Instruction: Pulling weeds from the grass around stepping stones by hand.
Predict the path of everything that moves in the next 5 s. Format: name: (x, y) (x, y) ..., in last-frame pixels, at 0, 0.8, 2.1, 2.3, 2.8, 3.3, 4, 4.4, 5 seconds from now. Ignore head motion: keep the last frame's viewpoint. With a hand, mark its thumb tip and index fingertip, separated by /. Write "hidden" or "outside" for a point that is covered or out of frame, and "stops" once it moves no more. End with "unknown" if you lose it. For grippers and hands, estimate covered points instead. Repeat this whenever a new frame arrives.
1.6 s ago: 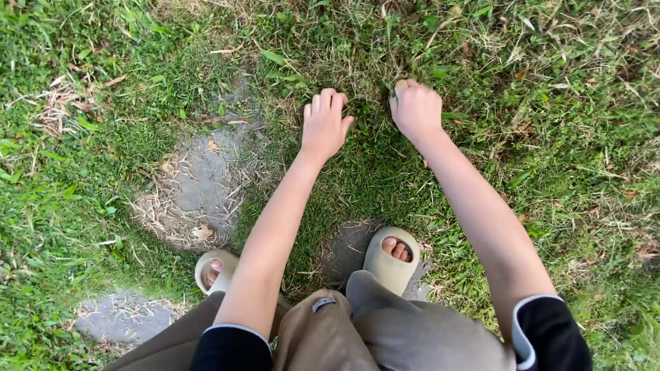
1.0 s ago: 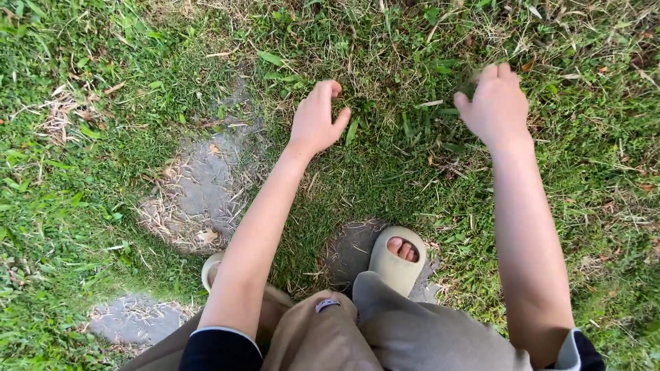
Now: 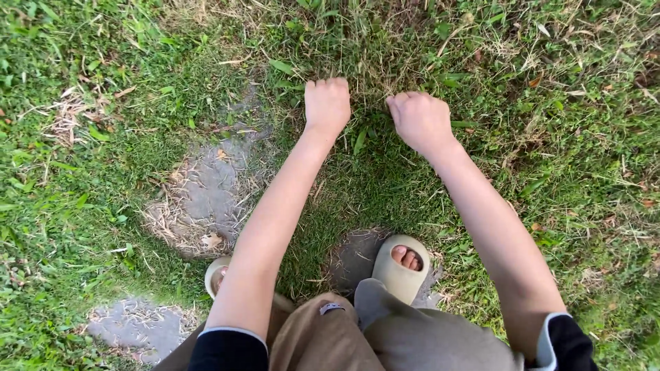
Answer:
small green weed sprig: hidden hidden (306, 133) (321, 140) (303, 117) hidden hidden hidden hidden
left hand: (335, 95)/(336, 92) (333, 106)/(329, 121) (315, 125)/(313, 134) (333, 132)/(324, 143) (318, 109)/(311, 129) (350, 132)/(334, 105) (335, 130)/(330, 89) (335, 115)/(329, 91) (351, 137)/(331, 101)
right hand: (389, 96)/(403, 107) (486, 127)/(489, 145) (395, 137)/(409, 142) (393, 134)/(408, 141) (395, 138)/(409, 143) (408, 143)/(413, 147) (366, 48)/(392, 12) (368, 56)/(372, 56) (503, 116)/(513, 119)

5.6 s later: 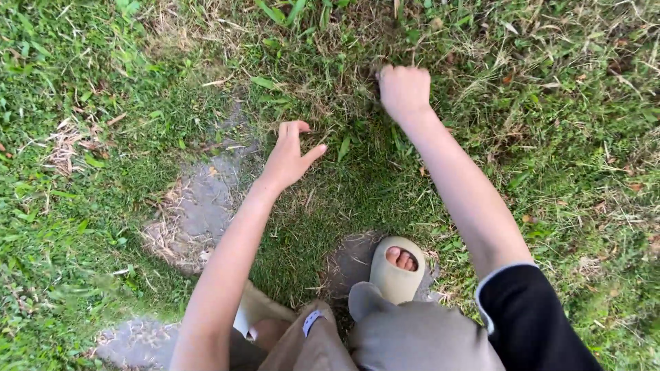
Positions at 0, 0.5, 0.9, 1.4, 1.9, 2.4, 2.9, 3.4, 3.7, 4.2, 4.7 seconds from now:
left hand: (324, 148)/(305, 127) (355, 146)/(339, 140) (396, 165)/(372, 154) (379, 144)/(366, 158) (363, 174)/(330, 181) (344, 192)/(344, 191) (369, 180)/(349, 194) (384, 157)/(372, 157) (367, 165)/(367, 165) (387, 163)/(377, 167) (394, 158)/(381, 156)
right hand: (390, 80)/(393, 82) (421, 153)/(444, 163) (447, 173)/(445, 173) (395, 188)/(430, 185) (441, 196)/(446, 201) (386, 200)/(416, 200) (461, 189)/(467, 198) (470, 186)/(504, 197) (453, 177)/(460, 185) (488, 163)/(532, 130) (509, 175)/(513, 172)

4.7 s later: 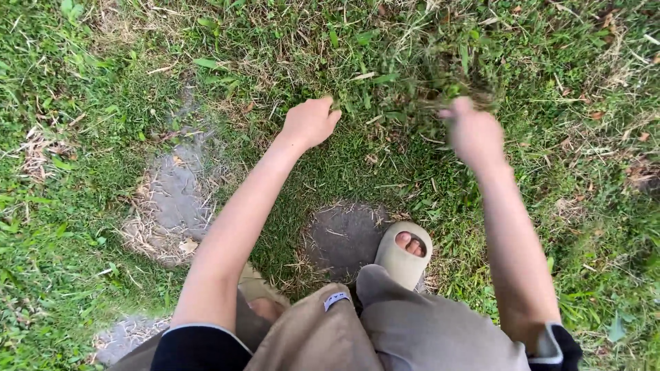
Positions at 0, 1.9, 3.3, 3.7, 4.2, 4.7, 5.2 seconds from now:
left hand: (338, 113)/(328, 115) (359, 138)/(331, 76) (354, 140)/(347, 132) (349, 153)/(341, 134) (345, 149)/(345, 147) (300, 152)/(283, 153) (309, 160)/(308, 161)
right hand: (454, 114)/(457, 111) (400, 17)/outside (405, 160)/(418, 167) (410, 163)/(424, 173) (440, 56)/(455, 63) (349, 156)/(366, 161) (474, 60)/(471, 70)

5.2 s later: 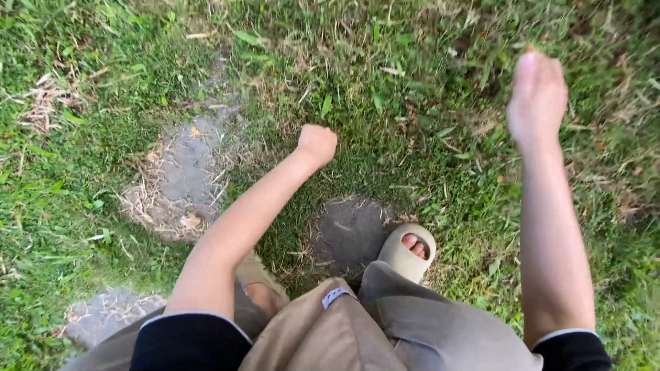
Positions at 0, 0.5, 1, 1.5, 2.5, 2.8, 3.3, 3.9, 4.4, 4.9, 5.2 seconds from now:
left hand: (326, 145)/(324, 147) (287, 124)/(274, 136) (326, 142)/(314, 149) (257, 120)/(253, 128) (271, 157)/(272, 153) (242, 146)/(239, 147) (354, 163)/(330, 144) (344, 164)/(341, 166) (365, 174)/(343, 165) (348, 168)/(345, 169) (318, 162)/(319, 164)
right hand: (516, 62)/(509, 72) (353, 142)/(368, 143) (377, 139)/(385, 147) (313, 137)/(334, 115) (335, 126)/(361, 123) (324, 154)/(338, 150) (411, 89)/(416, 105) (373, 179)/(390, 173) (384, 179)/(396, 182) (381, 154)/(385, 138) (366, 149)/(373, 143)

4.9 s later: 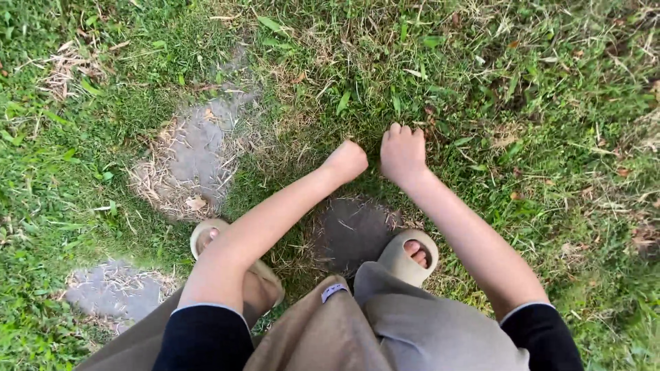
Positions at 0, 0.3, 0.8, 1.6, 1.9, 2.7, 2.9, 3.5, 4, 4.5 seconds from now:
left hand: (354, 164)/(351, 165) (325, 154)/(325, 156) (336, 80)/(327, 85) (281, 64)/(264, 59) (225, 93)/(211, 84) (295, 142)/(291, 124) (334, 161)/(327, 147) (336, 158)/(338, 154) (326, 185)/(321, 184) (342, 163)/(336, 168)
right hand: (389, 153)/(395, 137) (374, 146)/(382, 141) (410, 169)/(417, 175) (335, 100)/(334, 76) (278, 112)/(275, 89) (353, 131)/(365, 116) (386, 156)/(400, 149) (355, 187)/(362, 192) (373, 150)/(405, 161) (399, 173)/(403, 183)

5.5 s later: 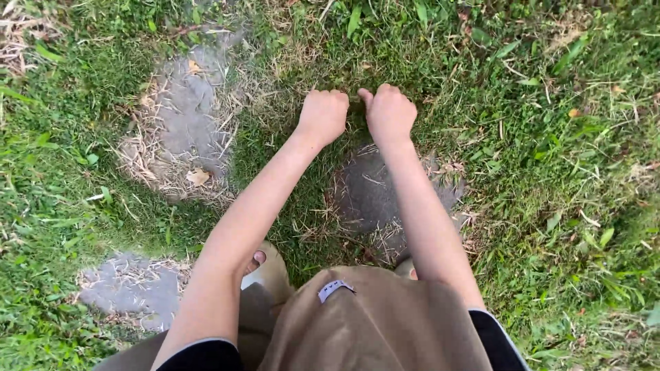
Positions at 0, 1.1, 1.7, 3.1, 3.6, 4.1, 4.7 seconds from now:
left hand: (336, 111)/(337, 111) (289, 139)/(273, 135) (264, 133)/(261, 145) (255, 152)/(252, 156) (233, 126)/(235, 97) (1, 120)/(4, 116) (26, 161)/(31, 156)
right hand: (362, 90)/(383, 101) (303, 123)/(314, 120) (273, 129)/(293, 108) (288, 151)/(307, 151) (336, 87)/(357, 13) (110, 93)/(127, 65) (36, 88)/(37, 64)

